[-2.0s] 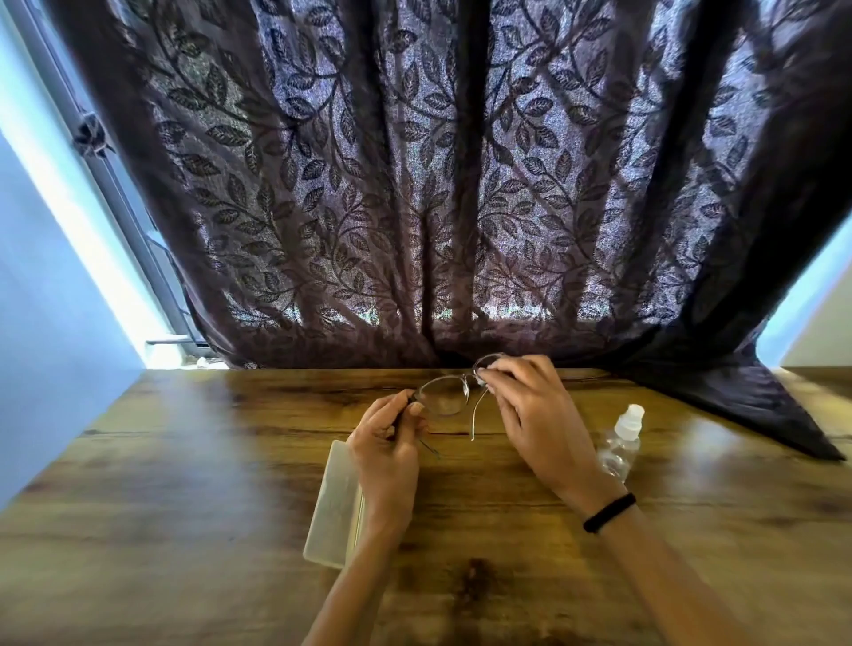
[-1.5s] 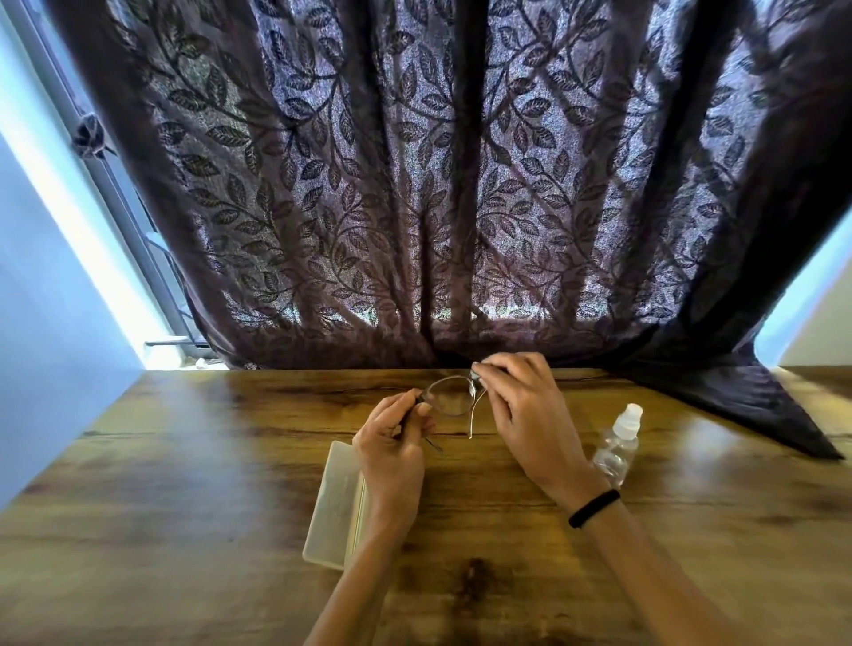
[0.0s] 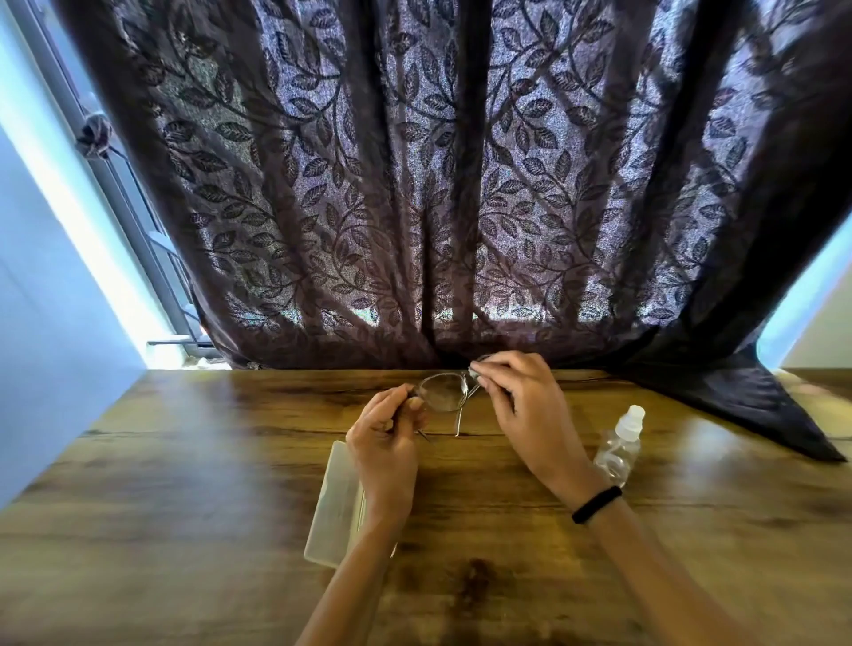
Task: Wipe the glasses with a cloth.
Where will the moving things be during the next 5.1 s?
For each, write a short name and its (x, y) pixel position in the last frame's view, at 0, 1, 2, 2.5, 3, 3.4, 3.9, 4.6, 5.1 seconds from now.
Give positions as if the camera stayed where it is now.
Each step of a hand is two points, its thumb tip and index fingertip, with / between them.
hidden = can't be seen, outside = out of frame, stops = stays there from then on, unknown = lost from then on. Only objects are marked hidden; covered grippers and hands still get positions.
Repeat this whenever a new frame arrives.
clear-framed eyeglasses: (467, 374) (453, 366) (449, 365) (417, 344) (428, 362) (461, 379) (439, 361) (414, 350) (462, 360)
green cleaning cloth: (475, 373) (537, 366) (509, 370) (511, 407) (521, 405) (518, 373) (514, 403) (538, 429) (443, 439)
left hand: (413, 398)/(420, 379) (394, 397)/(404, 388) (393, 396)/(403, 389) (370, 385)/(382, 381) (381, 403)/(394, 405) (404, 410)/(419, 410) (387, 394)/(402, 393) (373, 390)/(377, 383) (427, 402)/(433, 394)
right hand: (482, 378)/(472, 359) (547, 359)/(540, 346) (511, 356)/(497, 351) (511, 390)/(503, 386) (516, 389)/(512, 381) (519, 361)/(513, 345) (514, 389)/(509, 379) (525, 419)/(527, 416) (430, 413)/(423, 408)

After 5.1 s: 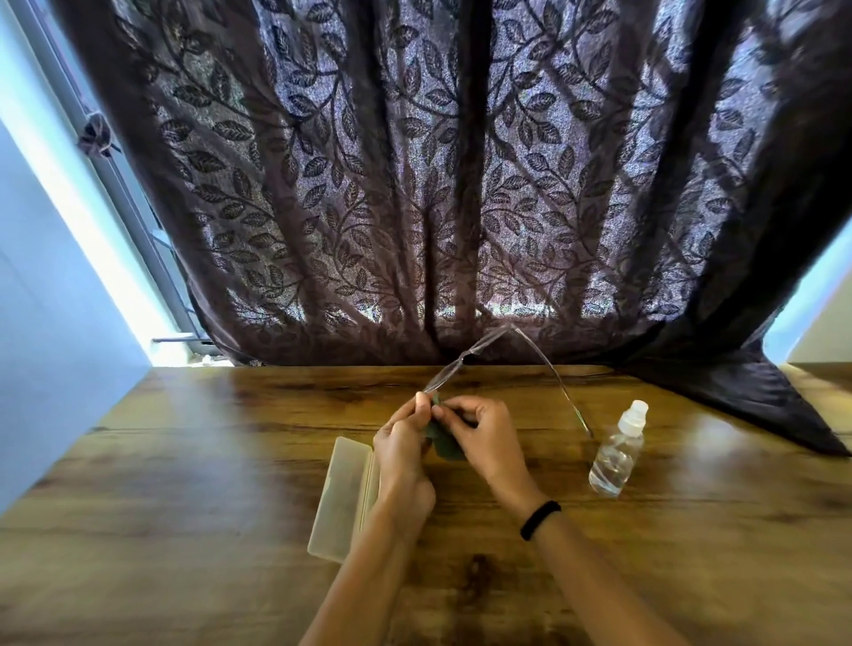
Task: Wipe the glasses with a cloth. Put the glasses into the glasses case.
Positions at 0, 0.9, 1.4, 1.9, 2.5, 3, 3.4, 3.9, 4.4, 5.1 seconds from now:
clear-framed eyeglasses: (465, 356) (434, 349) (439, 344) (444, 350) (420, 344) (408, 341) (429, 341) (479, 381) (485, 444) (469, 415)
green cleaning cloth: (446, 434) (494, 465) (455, 445) (444, 443) (492, 476) (529, 473) (536, 488) stops
left hand: (429, 398)/(435, 390) (404, 391)/(411, 389) (404, 383)/(416, 381) (409, 390)/(422, 388) (388, 387)/(396, 382) (373, 382)/(380, 378) (385, 380)/(397, 377) (415, 401)/(426, 389) (429, 419)/(424, 380) (419, 414)/(411, 389)
right hand: (433, 409)/(426, 404) (484, 469)/(475, 451) (452, 453)/(432, 425) (450, 458)/(417, 429) (484, 488)/(463, 460) (525, 479)/(509, 450) (546, 380)/(534, 379) (552, 357)/(537, 367) (544, 387)/(547, 373) (536, 399)/(534, 385)

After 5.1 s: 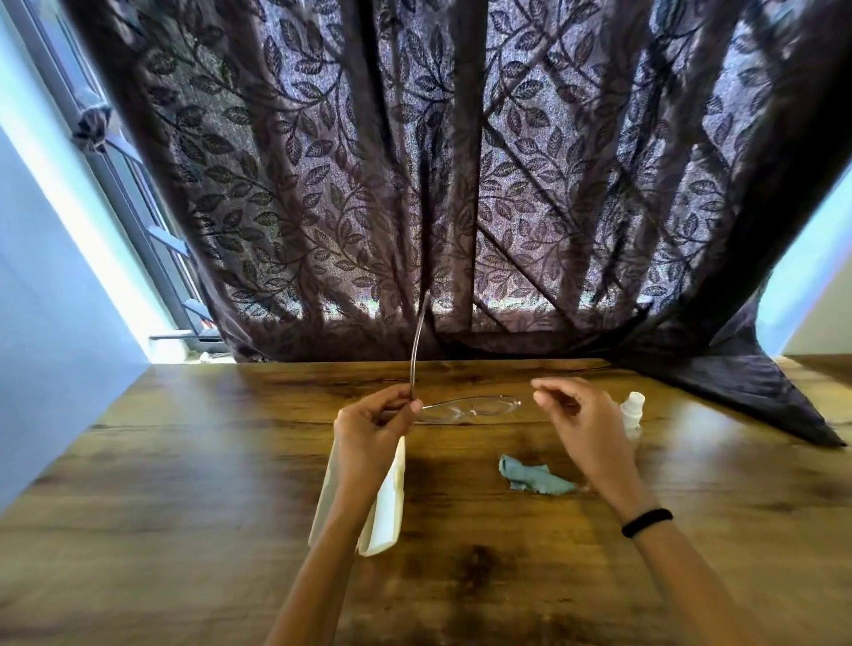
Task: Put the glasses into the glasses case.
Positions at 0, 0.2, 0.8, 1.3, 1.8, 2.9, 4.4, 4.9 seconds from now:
clear-framed eyeglasses: (467, 409) (476, 407) (480, 416) (455, 435) (371, 466) (390, 494) stops
translucent cream glasses case: (370, 495) (370, 495) (370, 495) (370, 495) (370, 495) (370, 495) (379, 479) (379, 483)
left hand: (419, 408)/(410, 383) (420, 405)/(411, 381) (433, 422)/(439, 408) (408, 459)/(407, 440) (353, 512)/(359, 500) (364, 502)/(378, 493) (379, 512)/(372, 485) (371, 520)/(365, 488)
right hand: (533, 392)/(531, 379) (535, 406)/(533, 396) (535, 405)/(530, 403) (503, 403)/(496, 411) (386, 398)/(399, 415) (390, 441)/(404, 440) (405, 441)/(417, 448) (409, 430)/(412, 436)

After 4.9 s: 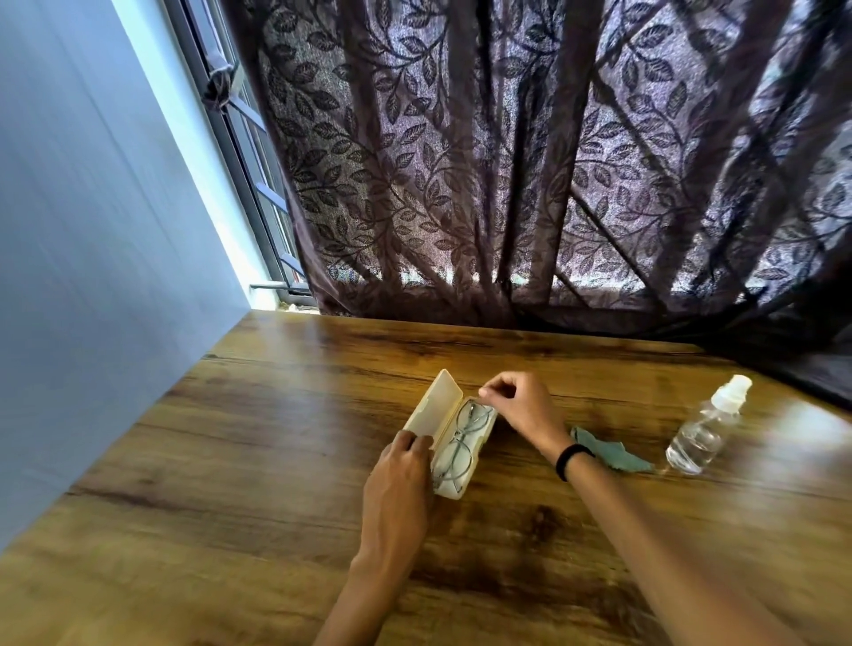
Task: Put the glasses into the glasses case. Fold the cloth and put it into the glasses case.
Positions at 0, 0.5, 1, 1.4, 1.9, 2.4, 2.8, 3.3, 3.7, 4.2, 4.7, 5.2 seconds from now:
green cleaning cloth: (610, 453) (610, 453) (610, 453) (610, 453) (610, 453) (626, 464) (626, 452) (606, 463) (596, 448) (590, 451) (595, 440) (592, 455)
left hand: (440, 462)/(437, 434) (407, 467)/(389, 428) (402, 464)/(398, 441) (398, 462)/(392, 435) (538, 434)/(543, 413) (618, 479)/(627, 430) (620, 446)/(622, 428) (580, 426)/(585, 437) (568, 426)/(573, 430) (557, 424)/(563, 398) (549, 432)/(553, 414) (539, 446)/(551, 435)
right hand: (479, 389)/(482, 395) (462, 494)/(465, 475) (455, 492)/(460, 485) (464, 491)/(467, 482) (609, 446)/(608, 438) (624, 459)/(618, 444) (623, 424)/(611, 426) (610, 438)/(607, 431) (575, 476)/(584, 418) (597, 456)/(592, 439) (624, 435)/(623, 431) (635, 464)/(618, 446)

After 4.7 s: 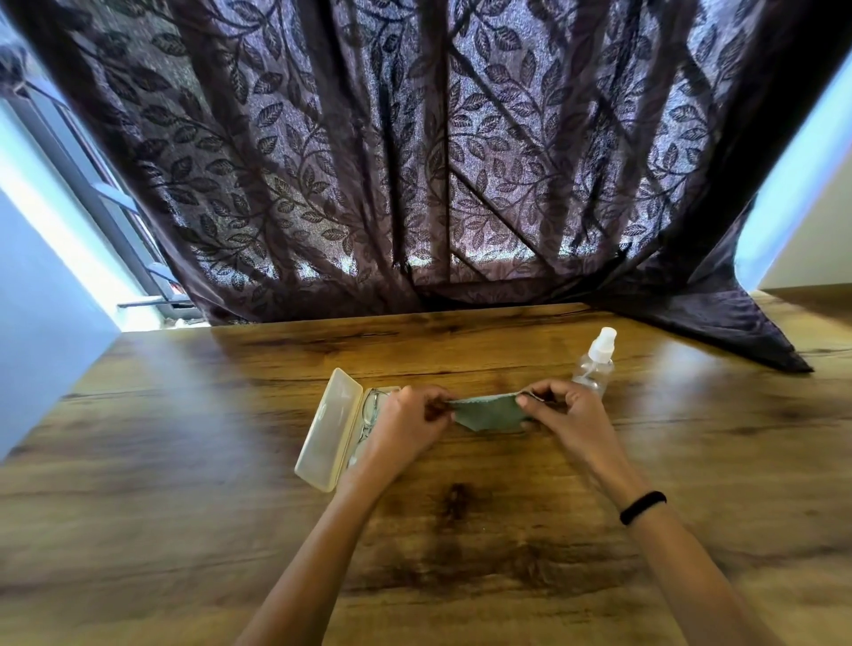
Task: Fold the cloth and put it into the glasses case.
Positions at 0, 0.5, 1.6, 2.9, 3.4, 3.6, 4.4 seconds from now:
green cleaning cloth: (487, 412) (489, 426) (487, 434) (456, 440) (461, 434) (466, 437) (437, 415)
left hand: (452, 410)/(455, 392) (445, 426)/(456, 412) (442, 422)/(434, 416) (504, 499)/(495, 452) (470, 458)/(474, 445) (459, 430)/(458, 407) (426, 414)/(416, 405)
right hand: (519, 400)/(517, 396) (534, 424)/(517, 411) (526, 427)/(530, 418) (443, 414)/(451, 396) (487, 402)/(485, 396) (476, 420)/(484, 414) (442, 400)/(448, 387)

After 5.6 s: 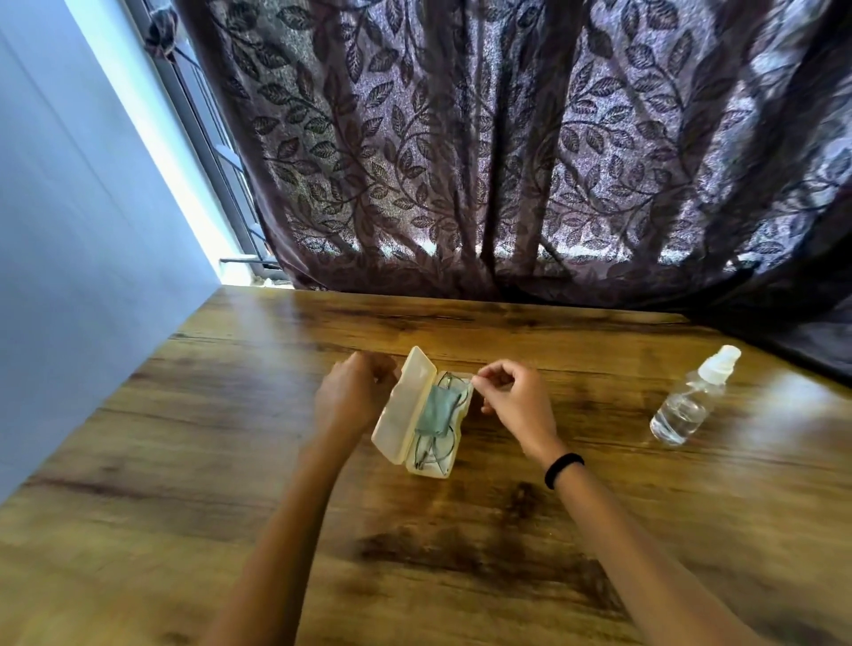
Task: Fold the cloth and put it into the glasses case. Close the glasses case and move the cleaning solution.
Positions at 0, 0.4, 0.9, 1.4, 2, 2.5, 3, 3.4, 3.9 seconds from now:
translucent cream glasses case: (422, 416) (425, 413) (440, 418) (448, 418) (439, 409) stops
clear spray bottle with white cap: (692, 398) (692, 398) (692, 398) (692, 398) (692, 398) (692, 398) (692, 398) (692, 403) (585, 366)
left hand: (390, 368)/(396, 368) (406, 376)/(412, 391) (464, 400)/(427, 400) (464, 404)/(429, 392) (459, 390)/(420, 383) (479, 383)/(428, 372) (592, 383)/(571, 354) (633, 420)/(621, 375) (582, 371)/(571, 345)
right hand: (474, 378)/(478, 377) (461, 410)/(473, 392) (475, 405)/(471, 381) (465, 391)/(465, 383) (451, 381)/(457, 372) (484, 367)/(484, 363) (703, 326)/(704, 315) (719, 346)/(723, 338) (583, 313)/(586, 301)

